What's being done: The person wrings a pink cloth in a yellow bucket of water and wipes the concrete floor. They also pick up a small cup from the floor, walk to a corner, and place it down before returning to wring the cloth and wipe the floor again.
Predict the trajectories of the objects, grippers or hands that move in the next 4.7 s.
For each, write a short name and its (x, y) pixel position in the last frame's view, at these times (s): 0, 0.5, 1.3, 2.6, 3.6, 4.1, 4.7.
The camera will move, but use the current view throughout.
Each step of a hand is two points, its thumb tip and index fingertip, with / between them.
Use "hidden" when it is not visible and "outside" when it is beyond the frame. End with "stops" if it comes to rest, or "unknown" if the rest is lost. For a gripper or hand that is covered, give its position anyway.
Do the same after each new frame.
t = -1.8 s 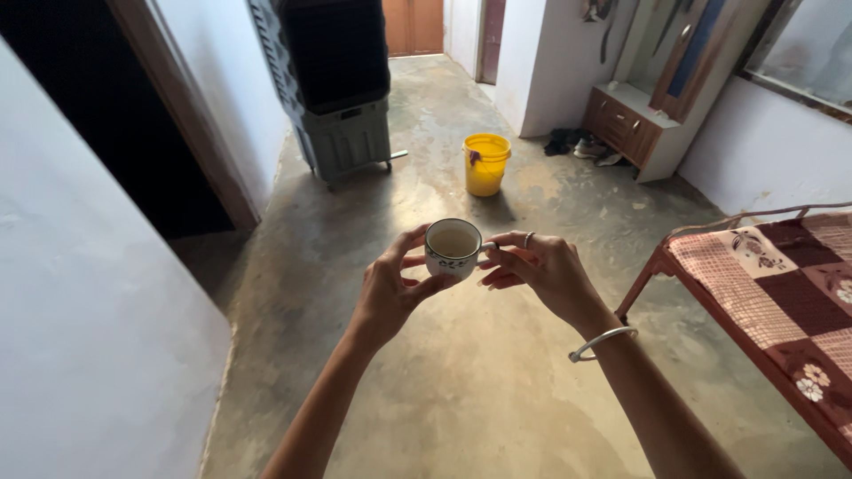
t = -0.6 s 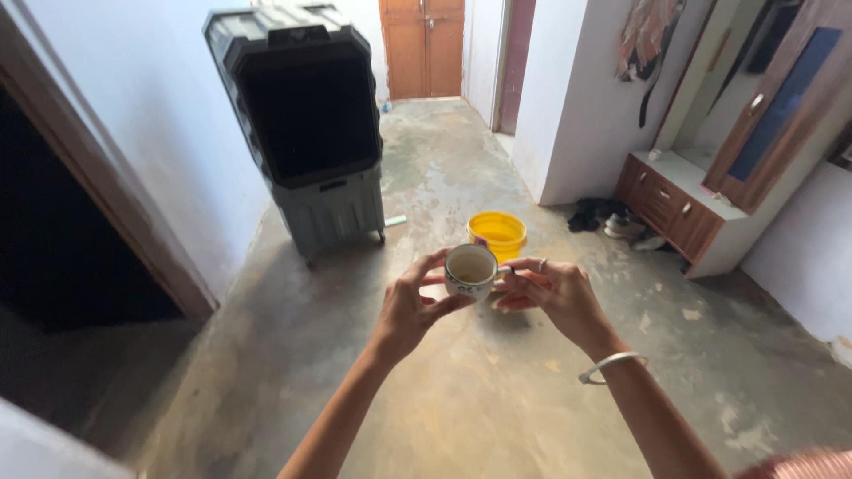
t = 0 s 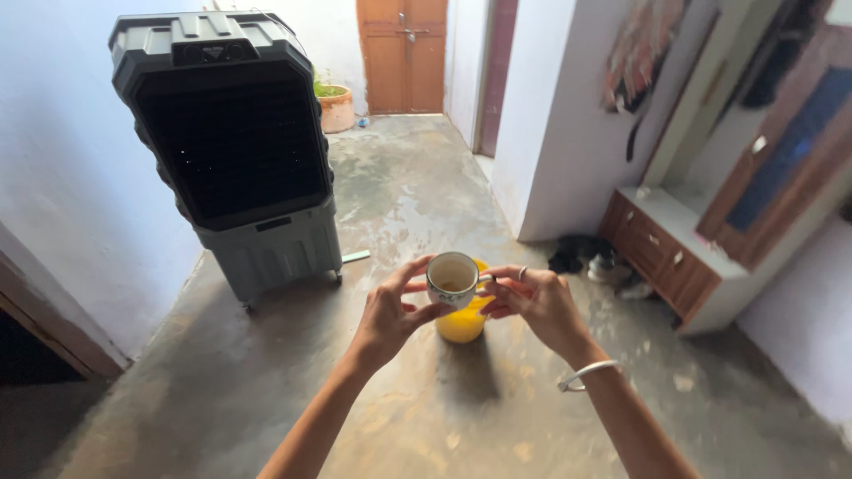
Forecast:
small white patterned cup: (453, 279) (501, 184) (526, 100) (473, 61) (433, 46) (410, 41) (412, 28)
left hand: (451, 308)/(434, 255) (501, 201)/(486, 170) (527, 111)/(518, 89) (478, 64)/(468, 52) (436, 49)/(428, 41) (412, 44)/(406, 34) (414, 30)/(408, 23)
right hand: (496, 284)/(485, 275) (528, 185)/(519, 183) (545, 103)/(538, 103) (485, 63)/(479, 65) (441, 48)/(437, 49) (418, 42)/(414, 44) (419, 30)/(416, 31)

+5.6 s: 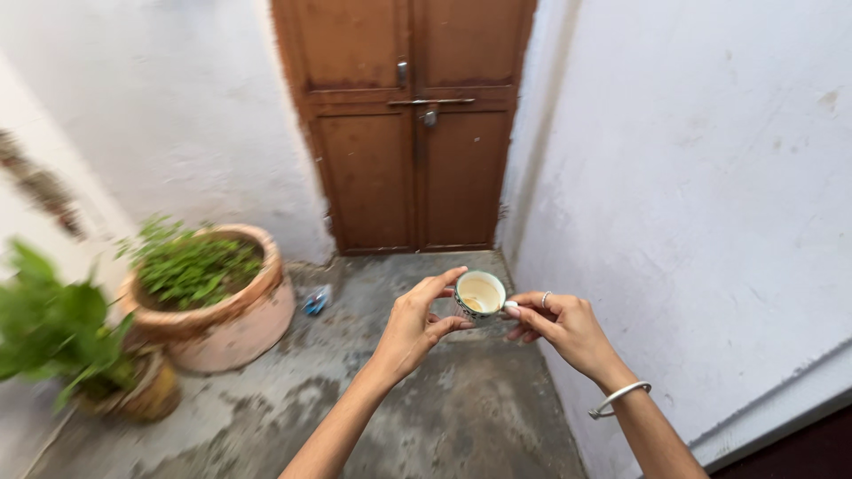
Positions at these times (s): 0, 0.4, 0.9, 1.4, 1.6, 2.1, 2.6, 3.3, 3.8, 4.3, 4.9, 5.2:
small white patterned cup: (479, 295) (516, 215) (518, 181) (528, 239) (540, 278) (537, 365) (548, 400) (544, 377) stops
left hand: (471, 326)/(465, 268) (506, 220)/(507, 181) (501, 180)/(509, 154) (502, 219)/(516, 203) (502, 252)/(515, 242) (501, 334)/(511, 330) (504, 359)/(512, 356) (504, 308)/(514, 307) (530, 212)/(540, 207) (534, 176)/(544, 169) (569, 233)/(585, 224) (603, 370)/(628, 363)
right hand: (518, 308)/(508, 304) (542, 216)/(535, 219) (529, 184)/(528, 192) (533, 247)/(529, 252) (541, 287)/(538, 291) (535, 375)/(533, 377) (542, 409)/(540, 410) (561, 353)/(569, 348) (602, 234)/(605, 234) (592, 180)/(598, 177) (578, 255)/(606, 240) (605, 451)/(653, 445)

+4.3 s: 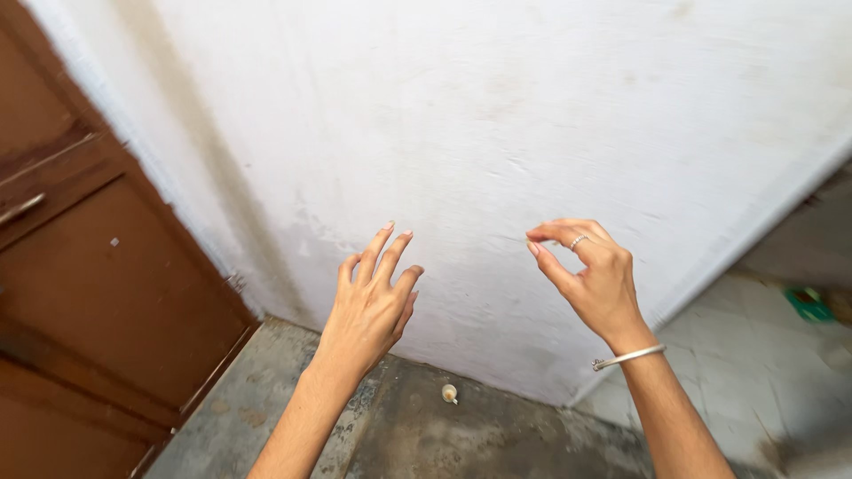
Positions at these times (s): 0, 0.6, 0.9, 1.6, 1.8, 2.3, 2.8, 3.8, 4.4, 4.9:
left hand: (410, 294)/(415, 271) (749, 404)/(765, 373) outside unknown
right hand: (536, 249)/(533, 238) outside outside unknown

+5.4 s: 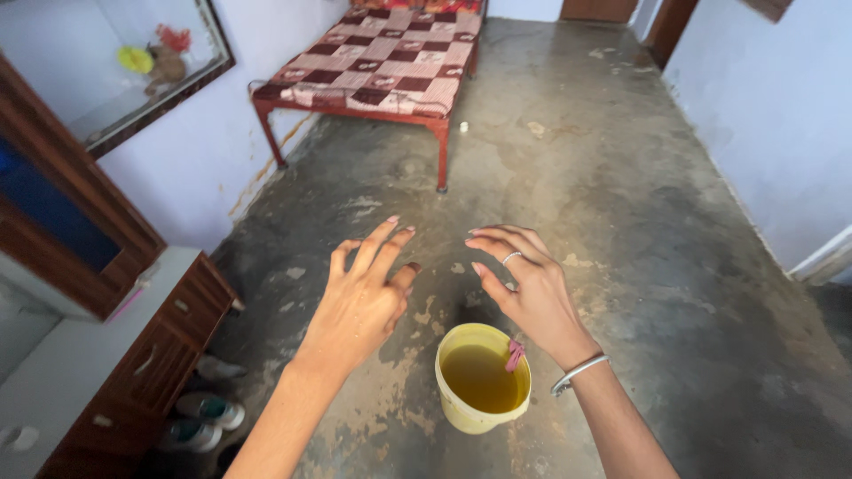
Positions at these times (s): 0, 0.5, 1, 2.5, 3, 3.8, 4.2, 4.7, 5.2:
left hand: (399, 303)/(412, 268) (345, 223)/(355, 201) (349, 185)/(358, 168) (437, 25)/(442, 17) (505, 5)/outside outside outside outside outside
right hand: (477, 269)/(472, 243) (416, 206)/(413, 181) (418, 165)/(417, 146) (493, 16)/(494, 5) outside outside outside outside outside

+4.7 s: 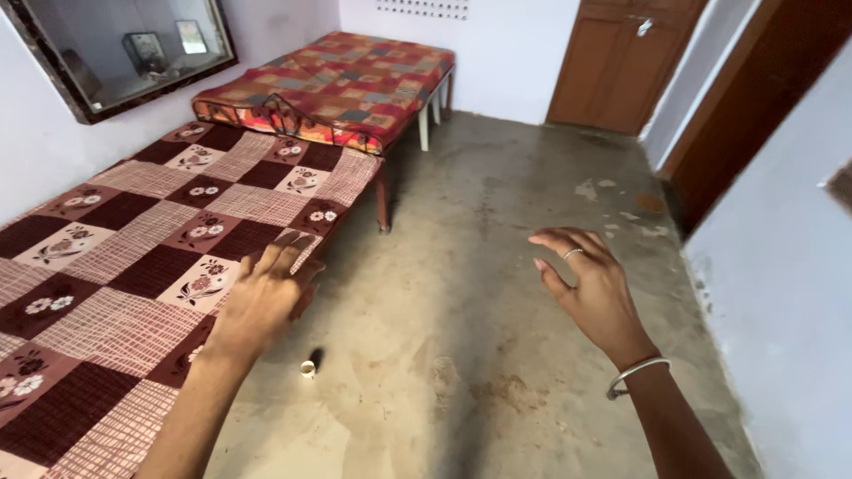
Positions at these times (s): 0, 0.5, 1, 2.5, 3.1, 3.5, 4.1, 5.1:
small white patterned cup: (307, 369) (307, 369) (307, 369) (307, 369) (307, 369) (307, 369) (304, 364) (260, 312)
left hand: (311, 288)/(315, 262) (346, 208)/(350, 187) (308, 183)/(299, 169) (264, 347)/(250, 343) (297, 399)/(291, 394) (301, 423)/(294, 418) (310, 425)/(304, 422) (279, 346)/(248, 344)
right hand: (537, 263)/(535, 237) (486, 161)/(480, 146) (393, 128)/(385, 114) (293, 274)/(282, 275) (319, 340)/(316, 341) (323, 366)/(325, 365) (309, 375)/(312, 374) (282, 309)/(287, 316)

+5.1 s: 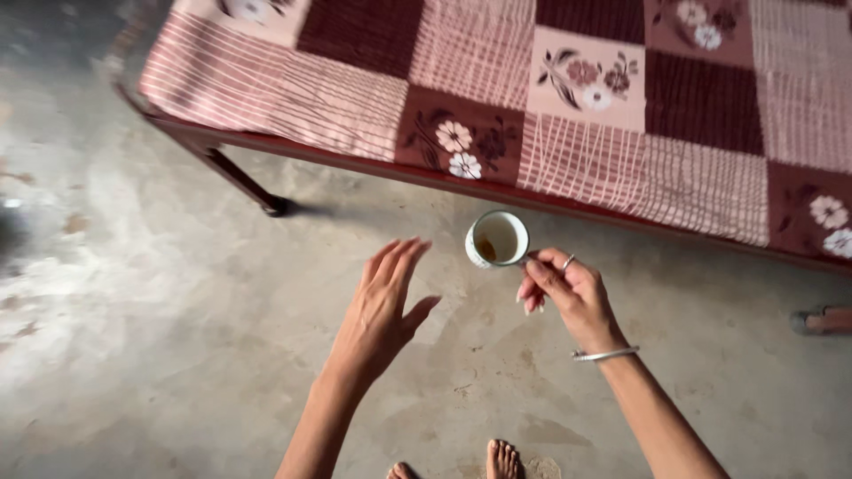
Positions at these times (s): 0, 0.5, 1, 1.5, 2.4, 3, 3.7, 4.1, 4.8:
left hand: (437, 301)/(425, 241) (445, 378)/(329, 134) unknown
right hand: (535, 266)/(526, 276) (655, 180)/(604, 197) unknown

